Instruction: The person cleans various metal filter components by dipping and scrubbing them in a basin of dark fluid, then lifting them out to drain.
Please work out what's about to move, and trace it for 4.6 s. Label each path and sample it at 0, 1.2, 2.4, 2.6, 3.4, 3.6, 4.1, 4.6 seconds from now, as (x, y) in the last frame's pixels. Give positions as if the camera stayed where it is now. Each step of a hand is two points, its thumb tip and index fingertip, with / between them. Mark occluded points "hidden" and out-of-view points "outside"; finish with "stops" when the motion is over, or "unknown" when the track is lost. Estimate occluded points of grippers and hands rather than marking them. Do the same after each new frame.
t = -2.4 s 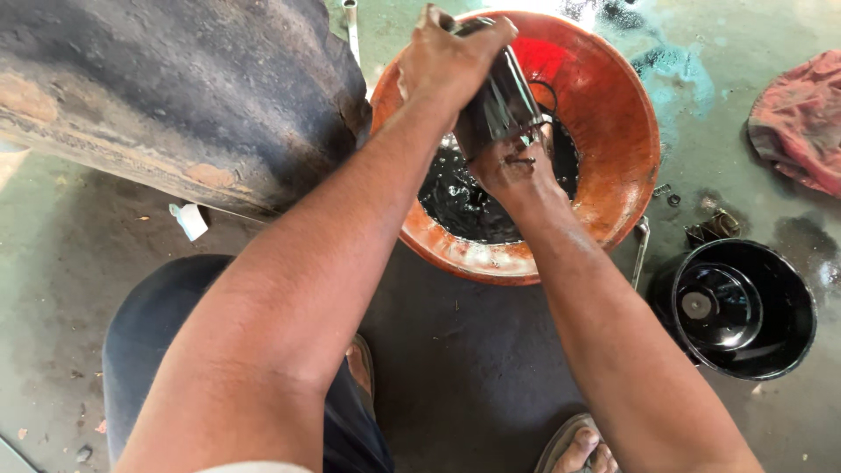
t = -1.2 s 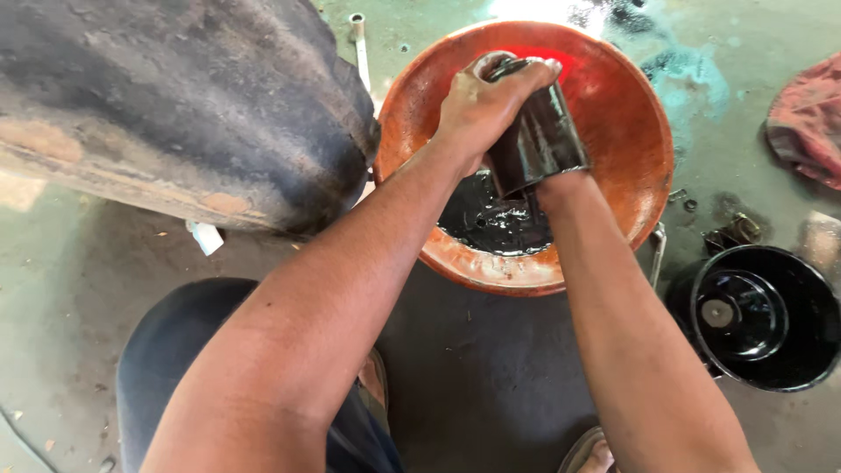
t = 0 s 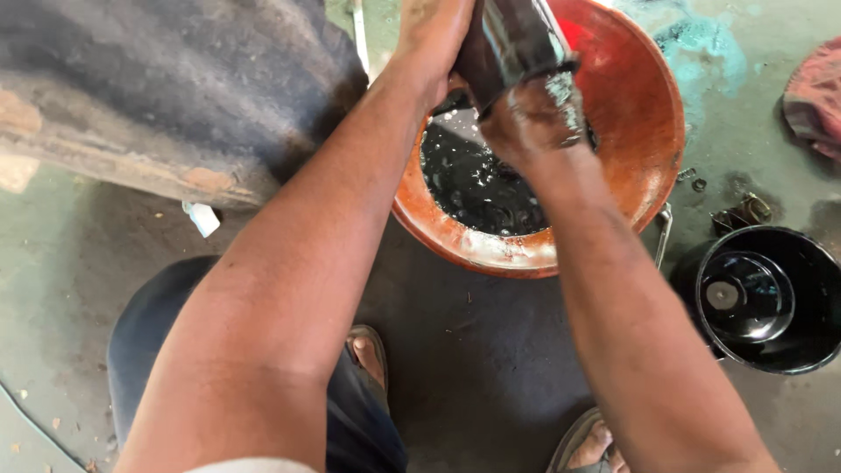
black cylindrical metal filter housing: (515, 45) (526, 61) (527, 32) (520, 35) (515, 5) (536, 2) (515, 79) (508, 44)
left hand: outside/(496, 1) outside outside outside outside outside (509, 25)/(463, 20) outside
right hand: (490, 107)/(487, 77) (527, 30)/(504, 26) (501, 51)/(496, 47) (487, 56)/(480, 51) (529, 79)/(516, 60) (524, 102)/(523, 92) (542, 176)/(517, 157) (544, 209)/(518, 191)

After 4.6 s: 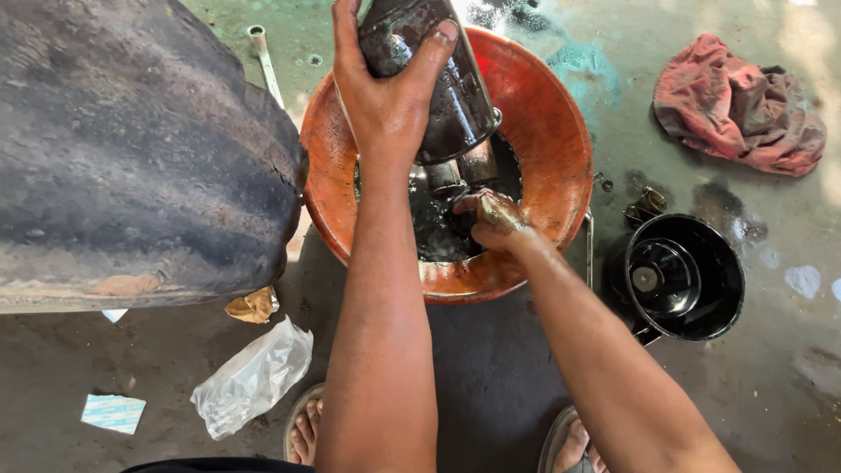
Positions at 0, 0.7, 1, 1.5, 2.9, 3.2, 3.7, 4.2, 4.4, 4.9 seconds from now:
black cylindrical metal filter housing: (436, 84) (423, 124) (418, 156) (422, 161) (433, 171) (408, 161) (435, 155) (440, 165) (409, 178) (423, 181)
black soaked scrubbing rag: (463, 221) (452, 242) (493, 180) (476, 95) (514, 126) (472, 209) (479, 219) (485, 230) (477, 216) (484, 190)
left hand: (446, 32)/outside (366, 84)/(370, 74) (352, 135)/(395, 111) (367, 151)/(397, 124) (379, 170)/(406, 141) (376, 170)/(398, 143) (382, 164)/(407, 138) (381, 177)/(408, 148) (365, 185)/(388, 158) (373, 189)/(398, 164)
right hand: (485, 227)/(457, 213) (448, 229)/(442, 226) (493, 155)/(476, 159) (446, 74)/(490, 61) (509, 107)/(498, 112) (477, 222)/(468, 208) (458, 228)/(453, 204) (486, 233)/(470, 213) (494, 216)/(476, 200) (451, 246)/(437, 224)

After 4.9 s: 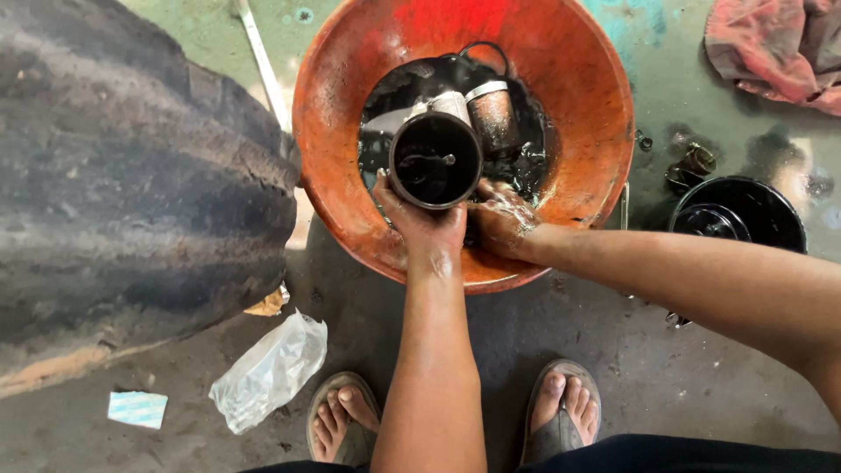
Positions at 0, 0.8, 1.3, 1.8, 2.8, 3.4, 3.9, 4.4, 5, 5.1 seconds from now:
black cylindrical metal filter housing: (435, 160) (443, 155) (445, 155) (448, 161) (441, 151) (447, 153) (441, 158) (450, 157) stops
black soaked scrubbing rag: (506, 168) (530, 94) (455, 93) (433, 105) (493, 213) (507, 206) (536, 73) (452, 106) stops
left hand: (379, 173)/(406, 142) (387, 175)/(412, 145) (392, 175)/(420, 148) (394, 173)/(423, 145) (381, 183)/(408, 151) (382, 180)/(408, 146) (383, 181)/(412, 152) (391, 178)/(419, 151) stops
right hand: (469, 230)/(453, 204) (504, 93)/(485, 71) (393, 66)/(431, 110) (379, 102)/(388, 116) (495, 200)/(495, 174) (506, 179)/(498, 159) (505, 78)/(486, 69) (403, 97)/(412, 107) (407, 89)/(423, 112) (406, 90)/(418, 109)

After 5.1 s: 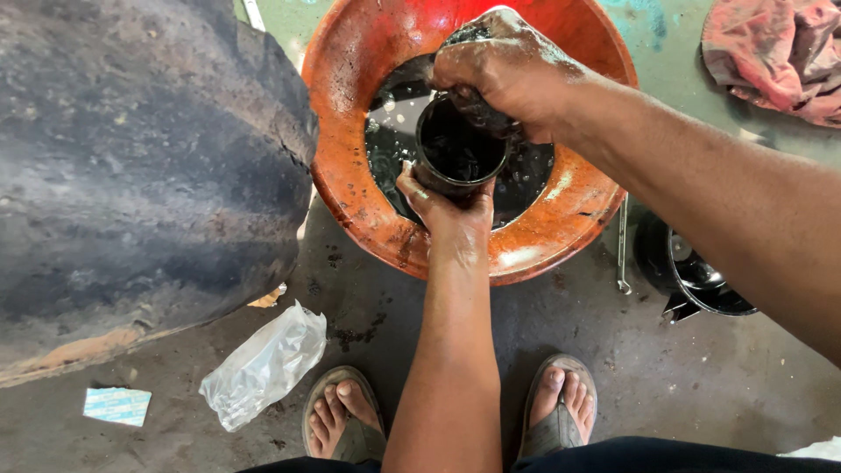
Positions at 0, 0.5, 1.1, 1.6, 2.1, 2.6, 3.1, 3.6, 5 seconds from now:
black cylindrical metal filter housing: (461, 145) (454, 143) (456, 141) (448, 142) (451, 146) (459, 147) (465, 150) (466, 149) (489, 135)
black soaked scrubbing rag: (478, 92) hidden hidden hidden (560, 66) (483, 68) (467, 63) hidden (568, 101)
left hand: (404, 163)/(431, 138) (395, 163)/(424, 133) (400, 163)/(424, 134) (391, 164)/(418, 130) (395, 165)/(421, 136) (401, 166)/(430, 138) (407, 164)/(437, 137) (406, 164)/(435, 137) (414, 146)/(442, 128)
right hand: (431, 69)/(441, 90) (490, 176)/(494, 172) (471, 223)/(455, 212) (486, 218)/(464, 209) (556, 85)/(531, 102) (502, 84)/(492, 71) (434, 93)/(475, 79) (451, 121)/(498, 87) (553, 120)/(564, 114)

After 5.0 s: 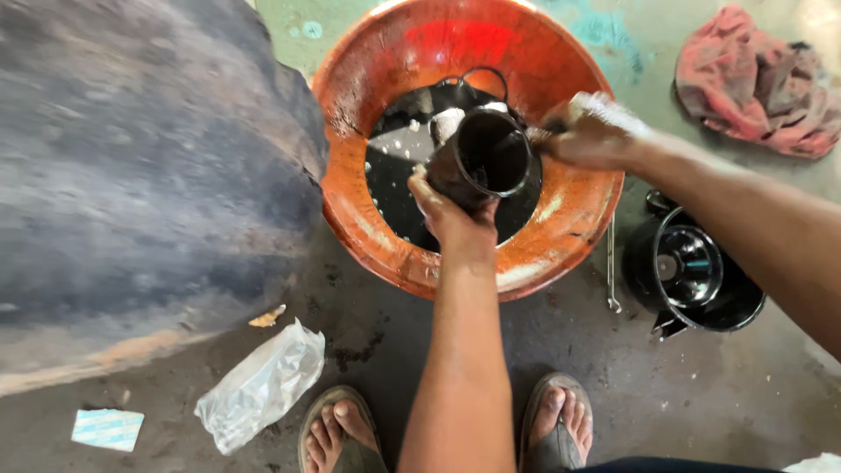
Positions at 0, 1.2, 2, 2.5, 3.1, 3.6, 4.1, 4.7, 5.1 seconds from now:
black cylindrical metal filter housing: (482, 158) (460, 164) (465, 163) (471, 167) (464, 173) (448, 169) (452, 169) (455, 171) (456, 175)
black soaked scrubbing rag: (555, 127) hidden (520, 91) (466, 100) (446, 106) hidden hidden (570, 147) (472, 108)
left hand: (412, 167)/(438, 152) (401, 177)/(430, 150) (410, 176)/(438, 150) (415, 176)/(442, 151) (416, 181)/(440, 158) (399, 184)/(425, 154) stops
right hand: (541, 144)/(551, 139) (481, 239)/(467, 225) (505, 133)/(490, 118) (433, 118)/(476, 123) (423, 108)/(453, 118) (508, 186)/(496, 178) (478, 206)/(463, 204) (533, 135)/(529, 131) (481, 129)/(474, 103)

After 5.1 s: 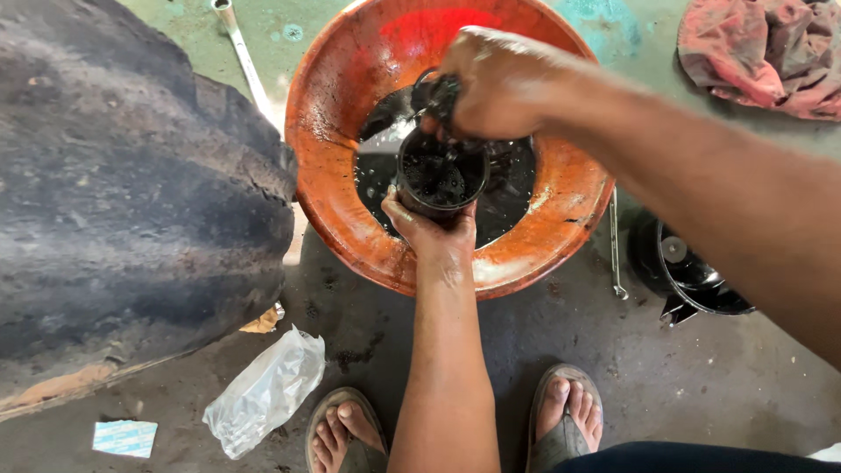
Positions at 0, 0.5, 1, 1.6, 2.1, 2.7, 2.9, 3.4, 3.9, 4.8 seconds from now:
black cylindrical metal filter housing: (442, 171) (446, 177) (440, 185) (436, 163) (431, 166) (425, 166) (431, 167) (441, 176) (445, 193) (443, 173)
black soaked scrubbing rag: (444, 102) (423, 134) hidden hidden hidden (507, 177) (539, 134) (425, 127) (450, 118) (484, 104)
right hand: (454, 123)/(446, 97) (413, 154)/(453, 145) (401, 147)/(428, 143) (473, 84)/(477, 69) (467, 232)/(451, 200) (513, 151)/(493, 157) (523, 99)/(509, 117) (418, 152)/(419, 138) (409, 142)/(437, 139) (463, 90)/(458, 94)

